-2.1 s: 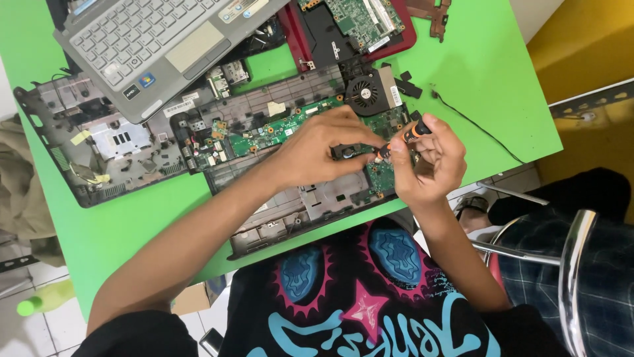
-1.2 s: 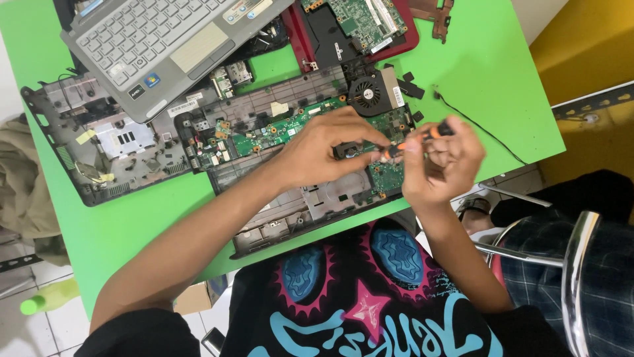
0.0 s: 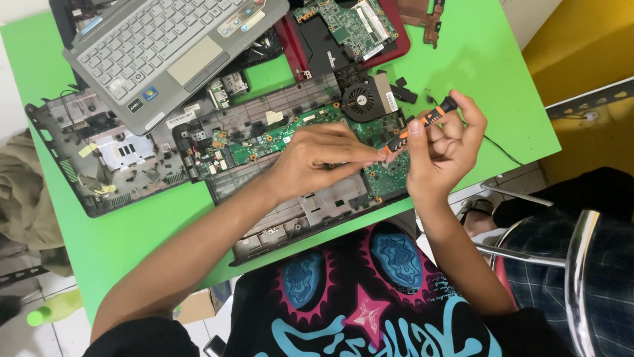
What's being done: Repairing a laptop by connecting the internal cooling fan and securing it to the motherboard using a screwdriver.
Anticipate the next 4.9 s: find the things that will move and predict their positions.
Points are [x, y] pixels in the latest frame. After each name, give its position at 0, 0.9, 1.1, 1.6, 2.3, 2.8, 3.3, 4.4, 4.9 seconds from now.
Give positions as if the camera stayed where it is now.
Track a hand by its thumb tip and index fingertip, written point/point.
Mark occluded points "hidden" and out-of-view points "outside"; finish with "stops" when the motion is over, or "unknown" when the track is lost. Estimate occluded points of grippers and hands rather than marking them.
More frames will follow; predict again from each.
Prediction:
orange and black screwdriver: [416, 128] [333, 55] [331, 52] [306, 77] [290, 90] [292, 79] [293, 83] [292, 79] [298, 81]
left hand: [371, 162]/[385, 161] [262, 86]/[286, 78] [272, 86]/[284, 79] [269, 82]/[289, 80] [281, 108]/[295, 89] [292, 106]/[291, 86] [296, 109]/[291, 89] stops
right hand: [422, 121]/[458, 97] [333, 37]/[342, 6] [337, 45]/[358, 2] [306, 80]/[317, 40] [290, 102]/[287, 72] [298, 93]/[289, 52] [295, 95]/[287, 55] [301, 95]/[299, 53] [301, 96]/[303, 57]

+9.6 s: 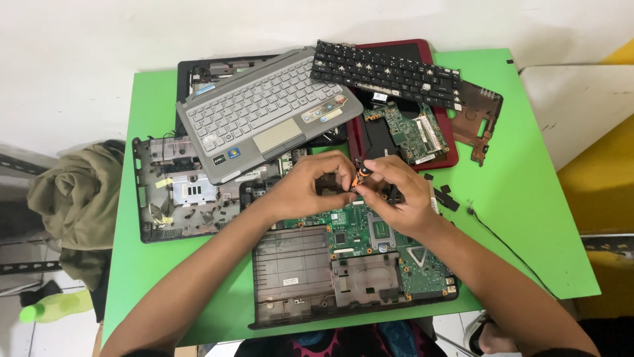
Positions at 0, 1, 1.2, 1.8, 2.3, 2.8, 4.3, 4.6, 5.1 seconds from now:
right hand: [363, 184]/[367, 163] [362, 186]/[369, 157] [366, 187]/[370, 153] [364, 187]/[375, 148] [364, 185]/[370, 158] [363, 182]/[368, 150] [363, 186]/[367, 162] stops

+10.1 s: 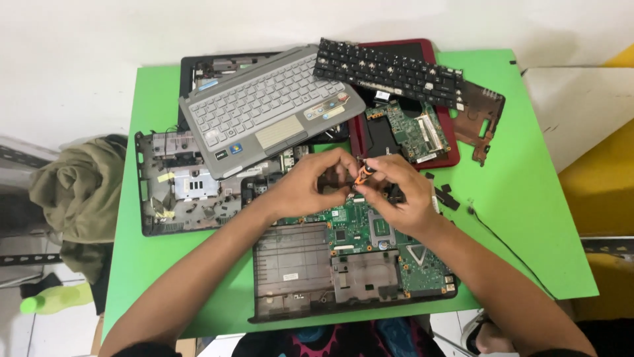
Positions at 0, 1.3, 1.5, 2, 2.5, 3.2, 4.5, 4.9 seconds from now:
right hand: [360, 183]/[368, 158] [362, 187]/[370, 159] [364, 183]/[371, 155] [364, 185]/[372, 160] [365, 186]/[378, 160] [364, 186]/[374, 159] [362, 186]/[372, 158] [364, 174]/[388, 142]

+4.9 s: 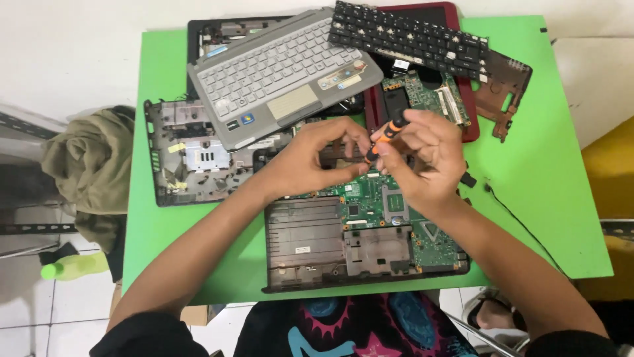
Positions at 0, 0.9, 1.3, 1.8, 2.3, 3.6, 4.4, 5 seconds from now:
orange and black screwdriver: [385, 136] [345, 151] [338, 157] stops
left hand: [365, 165]/[373, 147] [332, 177]/[334, 161] [331, 180]/[335, 167] [330, 180]/[336, 164] [331, 179]/[333, 163] [331, 182]/[335, 166] [330, 178]/[333, 168] [329, 177]/[334, 165]
right hand: [383, 145]/[412, 110] [343, 162]/[355, 134] [332, 165]/[339, 141] [342, 166]/[346, 142] [338, 164]/[340, 139] [339, 166]/[340, 141] [343, 164]/[343, 136] [342, 161]/[343, 134]

